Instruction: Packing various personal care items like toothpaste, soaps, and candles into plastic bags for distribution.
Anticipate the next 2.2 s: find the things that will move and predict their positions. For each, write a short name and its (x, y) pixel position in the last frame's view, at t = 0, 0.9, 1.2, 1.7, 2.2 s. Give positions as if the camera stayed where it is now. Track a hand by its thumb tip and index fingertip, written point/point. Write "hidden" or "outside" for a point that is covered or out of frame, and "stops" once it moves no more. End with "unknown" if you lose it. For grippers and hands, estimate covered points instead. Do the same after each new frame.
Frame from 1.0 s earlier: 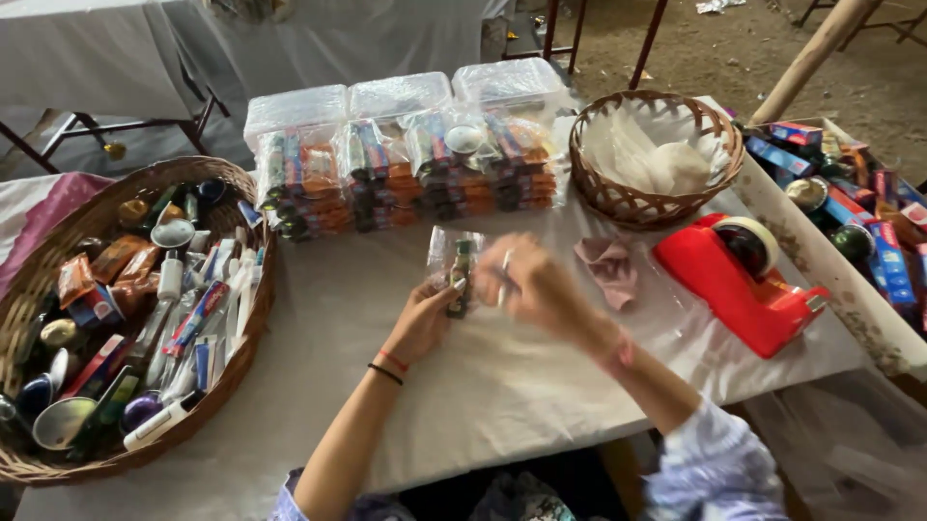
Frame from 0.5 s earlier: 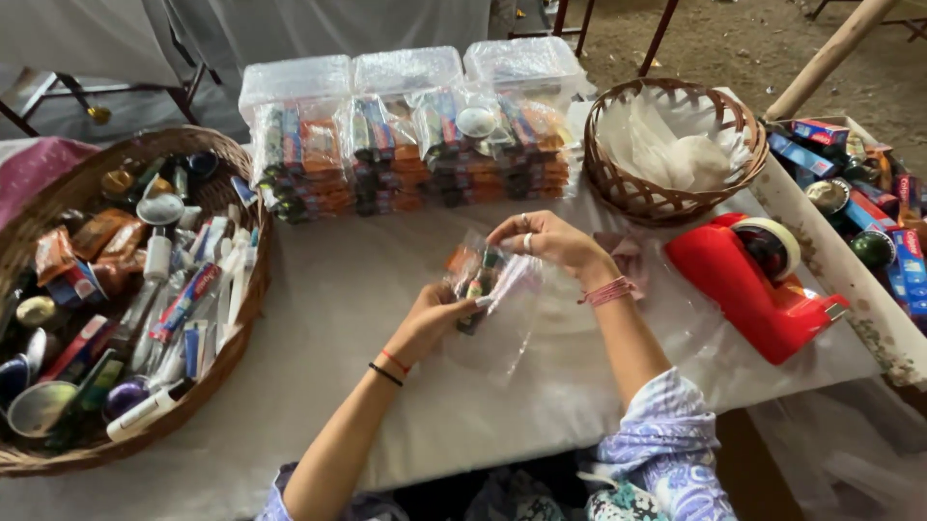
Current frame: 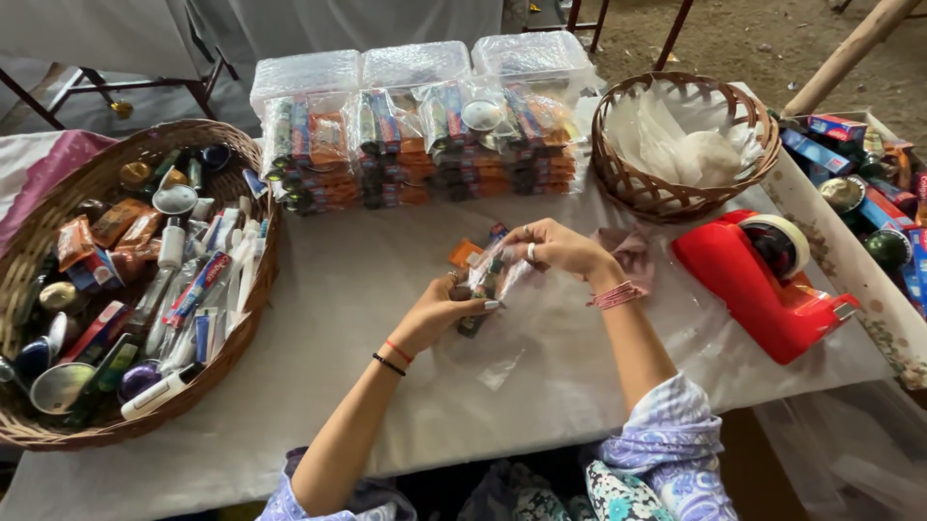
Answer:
clear plastic bag: (500, 311) (503, 306) (511, 307) (443, 229) (454, 225)
small dark green bottle: (479, 295) (472, 288) (468, 297) (425, 267) (440, 262)
left hand: (487, 301)/(487, 284) (476, 306)/(484, 299) (482, 307)/(488, 298) (429, 253)/(441, 245) (437, 260)/(448, 243)
right hand: (511, 255)/(499, 255) (507, 252)/(507, 246) (529, 213)/(494, 256) (481, 260)/(471, 253) (486, 260)/(475, 257)

